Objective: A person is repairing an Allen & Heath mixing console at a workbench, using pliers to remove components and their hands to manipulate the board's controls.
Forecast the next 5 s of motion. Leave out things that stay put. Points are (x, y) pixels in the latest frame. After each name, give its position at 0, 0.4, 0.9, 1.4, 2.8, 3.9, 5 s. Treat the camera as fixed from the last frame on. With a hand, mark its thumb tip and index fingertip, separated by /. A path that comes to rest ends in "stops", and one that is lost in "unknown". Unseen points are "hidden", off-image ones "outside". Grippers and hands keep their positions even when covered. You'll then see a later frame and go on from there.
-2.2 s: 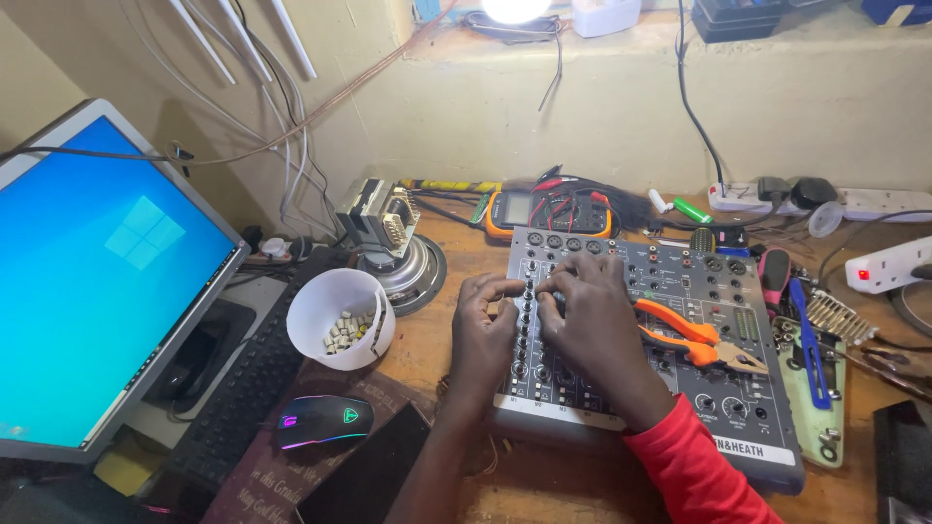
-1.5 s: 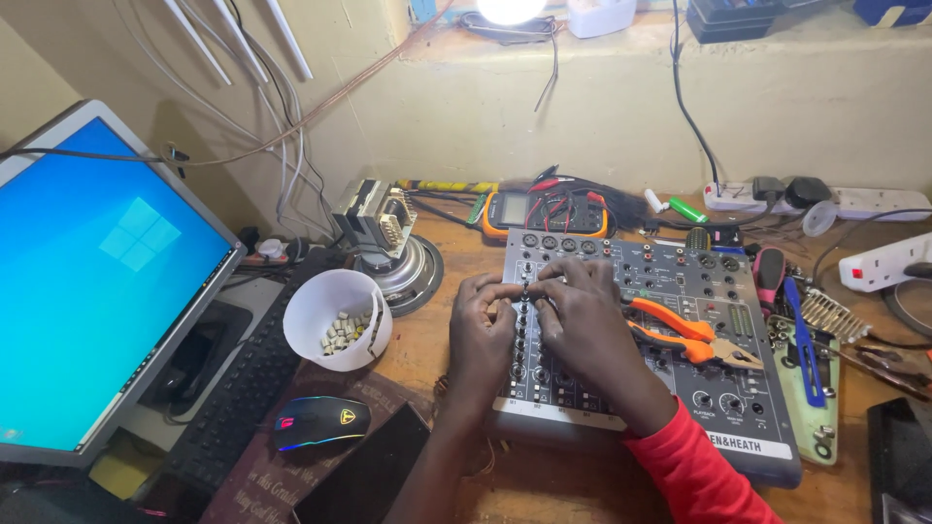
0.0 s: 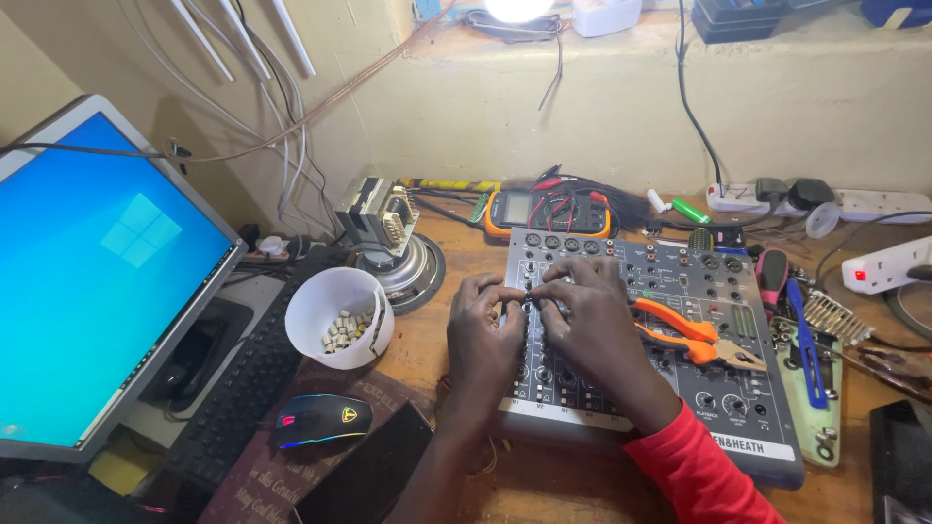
left hand: (514, 305)/(524, 299) (511, 307)/(526, 296) (509, 315)/(528, 285) (510, 312)/(525, 296) (512, 313)/(522, 300) (529, 291)/(509, 276) (517, 284)/(508, 280)

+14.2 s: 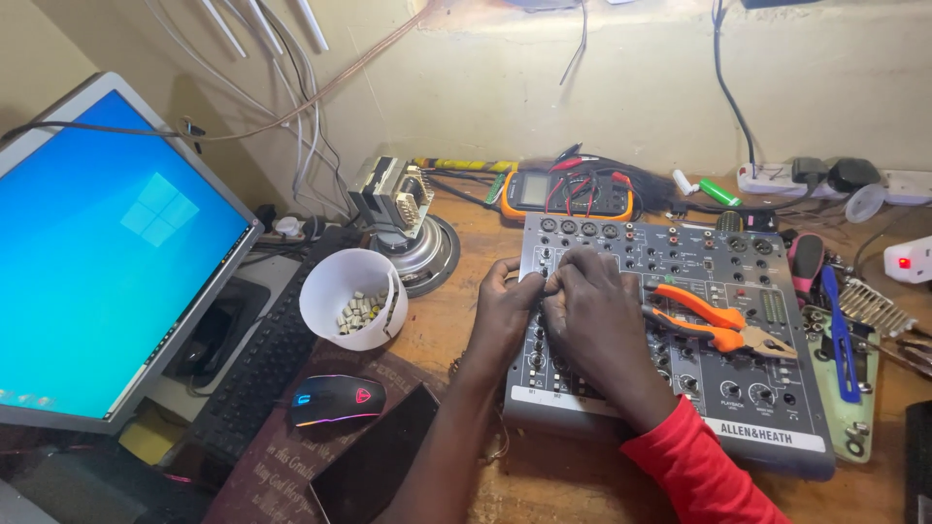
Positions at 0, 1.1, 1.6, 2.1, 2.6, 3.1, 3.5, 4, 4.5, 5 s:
small metal nut: hidden hidden hidden hidden (650, 259) (540, 273) stops
left hand: (551, 280)/(545, 263) (538, 283)/(548, 269) (534, 280)/(542, 266) (533, 280)/(539, 261) (539, 287)/(538, 267) (533, 278)/(533, 263) (540, 264)/(534, 261) stops
right hand: (562, 295)/(554, 301) (888, 363)/(851, 339) (835, 352)/(811, 340) (821, 335)/(823, 367) (657, 263)/(659, 253) (549, 273)/(549, 273) (553, 278)/(549, 267) (555, 272)/(548, 268) stops

